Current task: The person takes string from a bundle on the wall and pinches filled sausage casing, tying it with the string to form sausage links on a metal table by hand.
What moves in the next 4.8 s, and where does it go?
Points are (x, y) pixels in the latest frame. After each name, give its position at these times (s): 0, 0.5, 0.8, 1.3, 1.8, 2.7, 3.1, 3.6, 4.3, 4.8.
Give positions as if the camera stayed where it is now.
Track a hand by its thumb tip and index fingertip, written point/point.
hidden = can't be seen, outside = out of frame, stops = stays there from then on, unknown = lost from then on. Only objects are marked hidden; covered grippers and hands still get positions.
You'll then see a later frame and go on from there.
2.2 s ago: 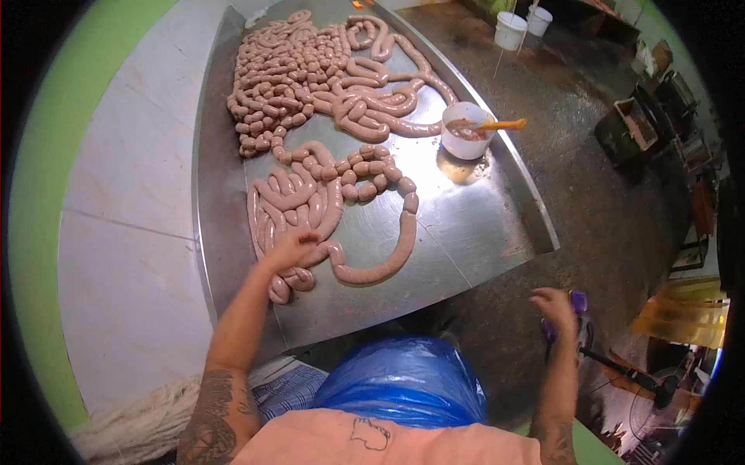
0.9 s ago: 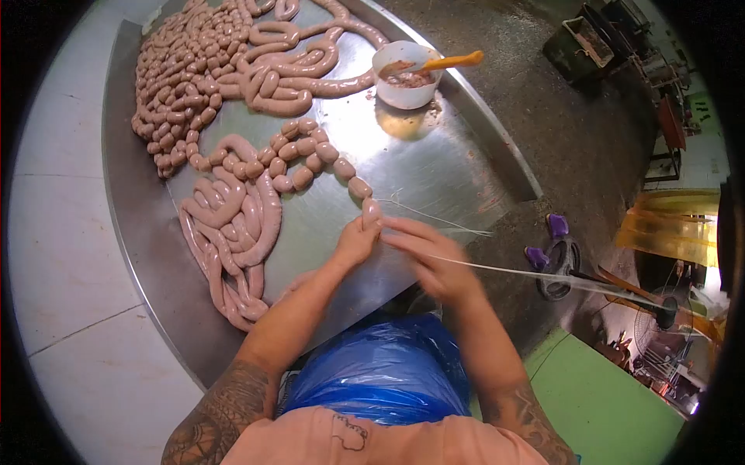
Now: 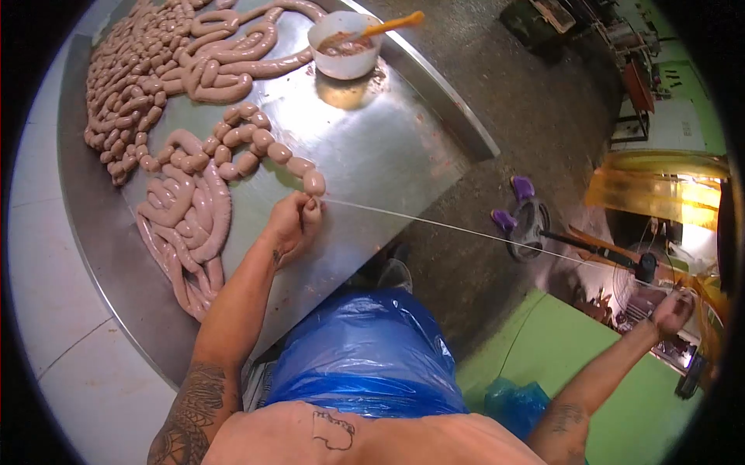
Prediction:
long partly linked sausage: (219, 192) (210, 202) (211, 199) (218, 197) (219, 194) (212, 198) (215, 200) (219, 209) (227, 204) (222, 202)
white string: (501, 238) (320, 216) (373, 207) (451, 237) (440, 193) (318, 220) (443, 227) (335, 277) (486, 244) (381, 237)
left hand: (309, 197)/(316, 203) (321, 219)/(318, 211) (333, 217)/(337, 221) (347, 230)/(337, 212) (336, 235)/(329, 221) (343, 226)/(342, 218) (343, 217)/(347, 223) (339, 249)/(330, 242) (373, 210)/(382, 222) (369, 232)/(365, 229)
right hand: (684, 307)/(689, 296) (323, 199)/(310, 190) (415, 210)/(412, 208) (467, 278)/(463, 272) (415, 233)/(407, 232) (346, 220)/(333, 211) (530, 250)/(528, 244) (371, 293)/(354, 288) (607, 306)/(603, 302) (403, 233)/(391, 220)

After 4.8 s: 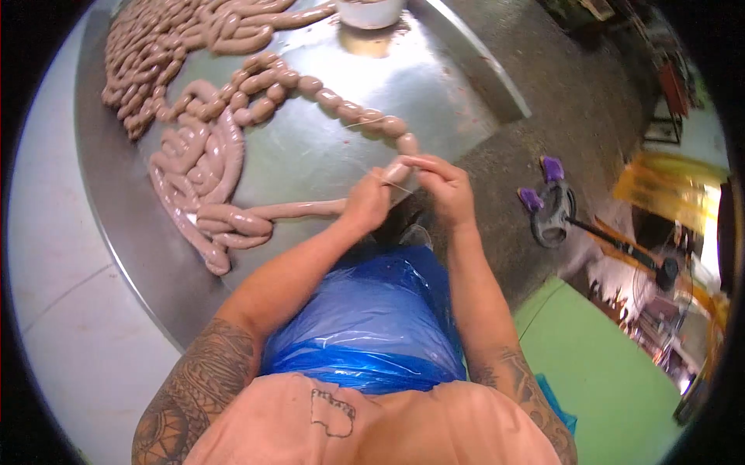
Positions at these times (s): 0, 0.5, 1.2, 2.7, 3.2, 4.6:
long partly linked sausage: (231, 142) (241, 135) (292, 116) (224, 157) (233, 161) (250, 153)
white string: (396, 185) (368, 152) (523, 228) (377, 153) (368, 164) (405, 158)
left hand: (385, 181)/(382, 179) (405, 176)/(407, 181) (402, 156)/(409, 172) (332, 158)/(333, 168) (351, 177)/(342, 160) (370, 152)/(376, 157)
right hand: (420, 180)/(407, 165) (401, 156)/(389, 151) (602, 271)/(601, 267) (423, 159)/(419, 154) (431, 193)/(418, 164) (462, 147)/(458, 142)

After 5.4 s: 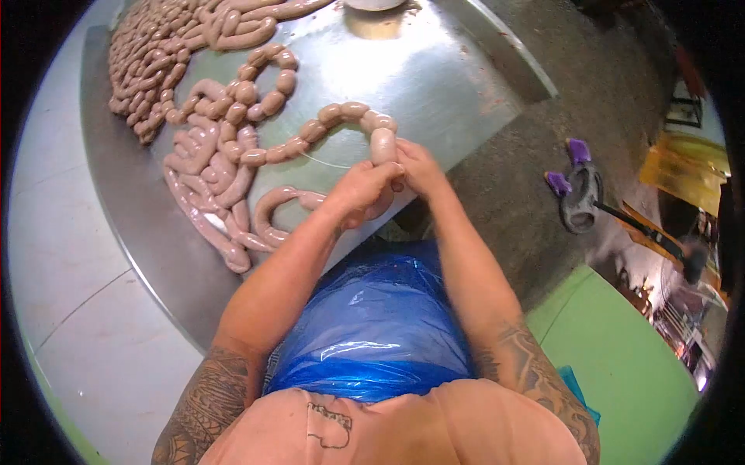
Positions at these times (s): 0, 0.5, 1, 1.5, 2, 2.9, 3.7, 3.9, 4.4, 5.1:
long partly linked sausage: (250, 157) (255, 154) (250, 157) (256, 154) (250, 155) (275, 117) (244, 127) (257, 127) (246, 131) (232, 133)
white string: (343, 165) (486, 172) (399, 163) (503, 166) (408, 169) (507, 146) (390, 152) (496, 167) (400, 167) (435, 199)
left hand: (397, 168)/(398, 180) (421, 179)/(411, 165) (415, 172)/(417, 179) (435, 163)/(428, 160) (425, 174)/(426, 184) (387, 149)/(368, 143) (398, 150)/(405, 164) (413, 141)/(423, 147) (406, 175)/(400, 168) (343, 178)/(355, 183)
right hand: (396, 151)/(389, 156) (467, 232)/(457, 220) (409, 158)/(402, 154) (512, 230)/(501, 212) (422, 156)/(413, 158) (610, 181)/(607, 178) (411, 142)/(398, 142) (565, 198)/(561, 193) (435, 164)/(433, 152) (495, 207)/(491, 200)

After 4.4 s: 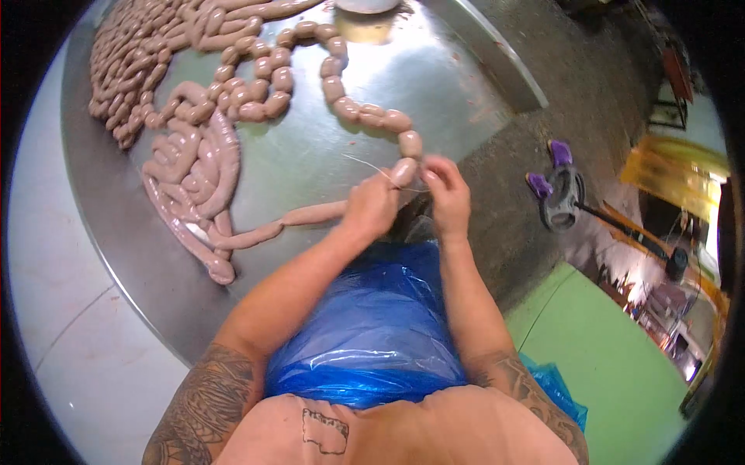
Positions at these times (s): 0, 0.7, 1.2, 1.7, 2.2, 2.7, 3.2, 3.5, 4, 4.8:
long partly linked sausage: (228, 139) (220, 144) (242, 149) (239, 159) (241, 154) (236, 155) (240, 150) (236, 150) stops
white string: (388, 178) (423, 208) (439, 148) (353, 181) (368, 157) (321, 180) (359, 180) (404, 174) stops
left hand: (395, 188)/(388, 180) (334, 197)/(346, 201) (341, 175)/(330, 150) (322, 178)/(322, 173) (338, 167)/(342, 179) (307, 183)/(319, 196) (338, 173)/(343, 184) (322, 170)/(327, 158) unknown
right hand: (425, 178)/(423, 164) (484, 220)/(480, 213) (524, 170)/(522, 166) (329, 153)/(319, 153) (400, 159)/(391, 151) (296, 166)/(281, 174) (385, 183)/(379, 187) (513, 188)/(513, 172) unknown

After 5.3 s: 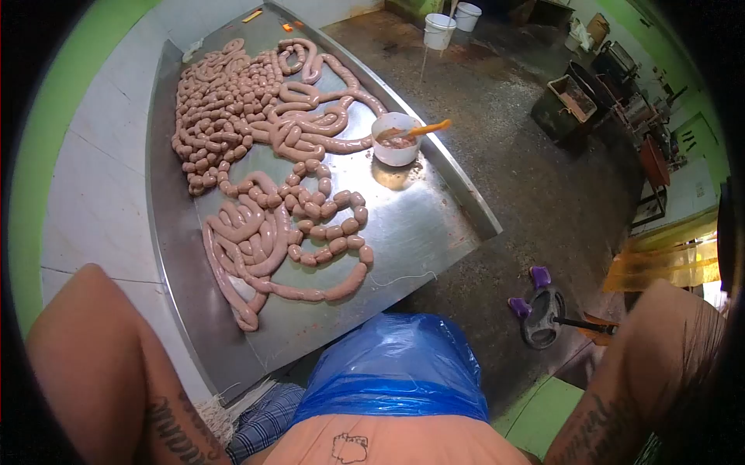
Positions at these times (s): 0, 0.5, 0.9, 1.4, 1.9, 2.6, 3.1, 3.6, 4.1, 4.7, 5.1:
long partly linked sausage: (293, 238) (293, 238) (293, 238) (293, 238) (293, 238) (293, 238) (293, 238) (295, 237) (296, 235) (305, 224) (299, 231)
white string: (402, 277) (402, 277) (402, 277) (402, 277) (402, 277) (402, 277) (402, 277) (396, 277) (390, 278) (387, 268) (437, 277)
left hand: (164, 350)/(231, 283) (177, 259)/(225, 215) (199, 209)/(233, 181) (232, 185)/(255, 171) (202, 184)/(223, 170) (238, 209)/(253, 194) (242, 222)/(253, 208) (239, 218)/(249, 204) (319, 294)/(320, 284) (366, 276)/(361, 282) (386, 275)/(387, 278)
right hand: (566, 416)/(591, 338) (625, 373)/(652, 259) unknown

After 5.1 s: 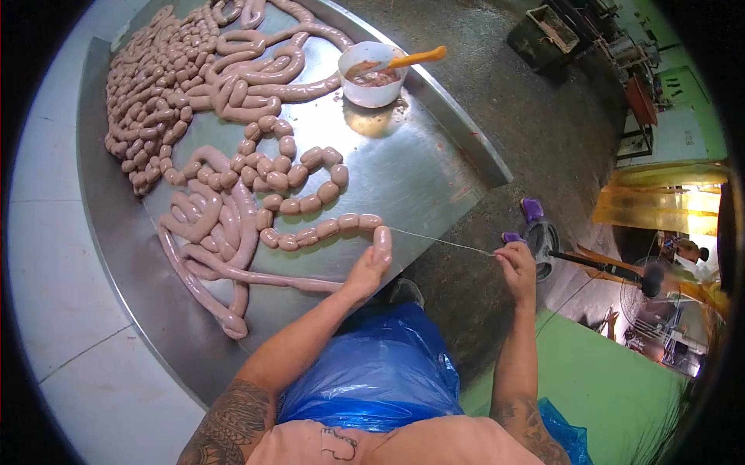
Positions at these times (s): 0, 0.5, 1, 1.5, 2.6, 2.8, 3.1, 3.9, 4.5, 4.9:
white string: (445, 242) (364, 252) (386, 248) (372, 257) hidden hidden hidden (443, 294) (433, 281) (397, 289)
white string: hidden hidden hidden hidden hidden hidden (248, 449) (326, 344) (288, 341) (269, 349)
left hand: (386, 253)/(386, 253) (376, 251)/(371, 244) (378, 249)/(381, 250) (377, 258)/(381, 258) (270, 331)/(264, 323) (259, 415)/(256, 407) (257, 452)/(252, 441) (400, 255)/(405, 253) (403, 229)/(406, 222) (388, 252)/(386, 256)
right hand: (492, 259)/(493, 254) (375, 246)/(368, 235) (411, 248)/(406, 245) (369, 253)/(359, 254) (440, 212)/(437, 213) (432, 198)/(429, 198) (442, 217)/(440, 215) (419, 247)/(413, 244) (411, 233)/(409, 228) (398, 234)/(399, 232)

